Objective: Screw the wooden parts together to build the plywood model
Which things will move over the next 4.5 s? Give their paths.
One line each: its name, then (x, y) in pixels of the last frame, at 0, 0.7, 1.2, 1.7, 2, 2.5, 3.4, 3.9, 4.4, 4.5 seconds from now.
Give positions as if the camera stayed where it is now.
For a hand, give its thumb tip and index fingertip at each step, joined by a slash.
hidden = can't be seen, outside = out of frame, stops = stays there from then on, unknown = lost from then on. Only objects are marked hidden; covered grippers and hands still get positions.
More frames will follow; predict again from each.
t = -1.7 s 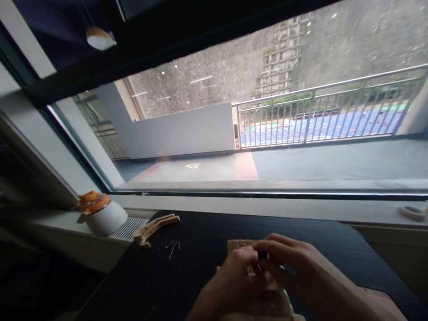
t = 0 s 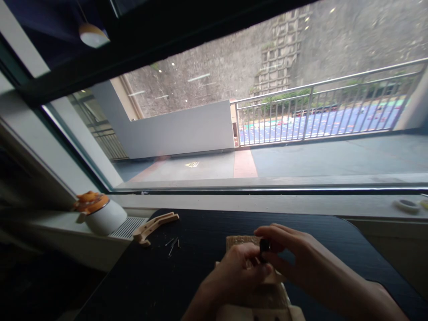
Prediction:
left hand: (268, 268)/(275, 269) (268, 270)/(275, 272) (268, 269)/(273, 269) (267, 271)/(274, 264) (268, 271)/(276, 266) (268, 271)/(274, 268) (269, 272)/(274, 267) (268, 273)/(271, 270) (270, 276)/(273, 269) (272, 279)/(270, 267)
right hand: (267, 252)/(254, 242) (266, 251)/(256, 248) (266, 251)/(255, 249) (262, 254)/(253, 250) (260, 251)/(260, 254) (268, 251)/(260, 253) (266, 250)/(258, 250) (267, 255)/(255, 251) (266, 256)/(253, 249) (266, 256)/(254, 252)

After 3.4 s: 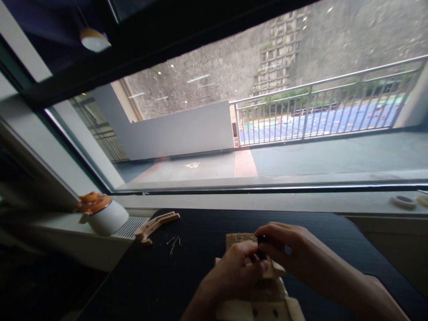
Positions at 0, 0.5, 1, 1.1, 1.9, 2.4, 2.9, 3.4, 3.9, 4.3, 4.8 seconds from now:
left hand: (266, 265)/(271, 261) (265, 267)/(268, 264) (268, 269)/(271, 263) (269, 273)/(268, 262) (265, 268)/(267, 265) (266, 266)/(264, 268) (264, 267)/(266, 265) (267, 265)/(265, 265) (266, 264)/(267, 266) (266, 261)/(271, 264) (267, 261)/(269, 263)
right hand: (263, 245)/(255, 245) (263, 248)/(252, 245) (262, 250)/(250, 243) (263, 249)/(251, 247) (261, 248)/(252, 245) (266, 244)/(252, 248) (262, 247)/(249, 245) (258, 244)/(248, 246) (258, 243)/(248, 240) (259, 245)/(250, 244) (258, 246)/(250, 243)

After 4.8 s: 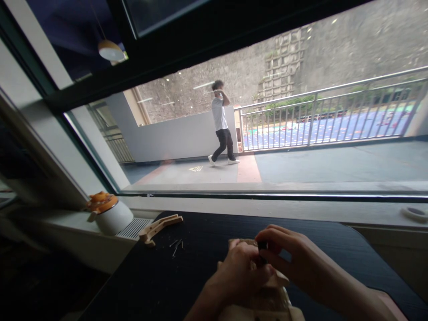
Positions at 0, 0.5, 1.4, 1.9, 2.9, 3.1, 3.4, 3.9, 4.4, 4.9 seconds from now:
stubby black screwdriver: (262, 251) (263, 251) (265, 254) (265, 255) (262, 254) (264, 252) (261, 254) (260, 256) (252, 258) (259, 253)
left hand: (271, 268)/(273, 270) (271, 269)/(273, 274) (270, 279)/(263, 278) (270, 280)/(270, 273) (267, 276)/(263, 273) (269, 275)/(266, 273) (266, 281)/(263, 278) (257, 282)/(254, 277) (259, 286)/(260, 278) (257, 269)/(258, 265)
right hand: (262, 251)/(254, 248) (262, 249)/(256, 249) (264, 251)/(257, 255) (264, 252)/(258, 253) (258, 253)/(258, 255) (262, 249)/(260, 252) (258, 251)/(257, 257) (258, 252)/(254, 257) (256, 258)/(249, 260) (258, 247)/(257, 251)

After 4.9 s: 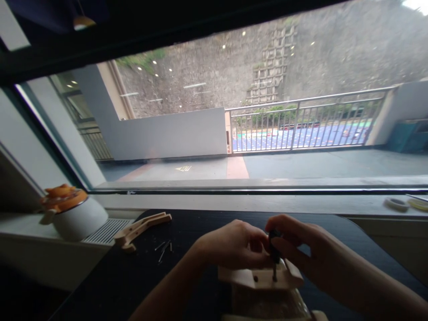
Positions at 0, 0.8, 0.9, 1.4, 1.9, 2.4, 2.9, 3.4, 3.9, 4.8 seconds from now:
left hand: (271, 267)/(270, 262) (285, 274)/(272, 271) (285, 274)/(272, 271) (285, 274)/(278, 275) (287, 273)/(280, 273) (289, 272)/(278, 275) (289, 272)/(282, 274) (290, 275)/(277, 276) (292, 276)/(280, 275) (292, 276)/(284, 275)
right hand: (272, 240)/(270, 244) (278, 246)/(273, 248) (277, 245)/(273, 246) (277, 247)/(266, 243) (284, 244)/(273, 247) (283, 245)/(272, 248) (280, 244)/(273, 243) (282, 247)/(273, 250) (284, 249)/(275, 250) (280, 248)/(274, 251)

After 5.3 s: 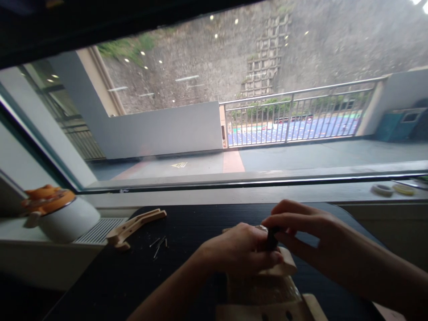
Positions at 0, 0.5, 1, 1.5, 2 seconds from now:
left hand: (282, 262)/(273, 263) (267, 262)/(263, 267) (264, 264)/(261, 266) (273, 265)/(269, 271) (275, 265)/(265, 271)

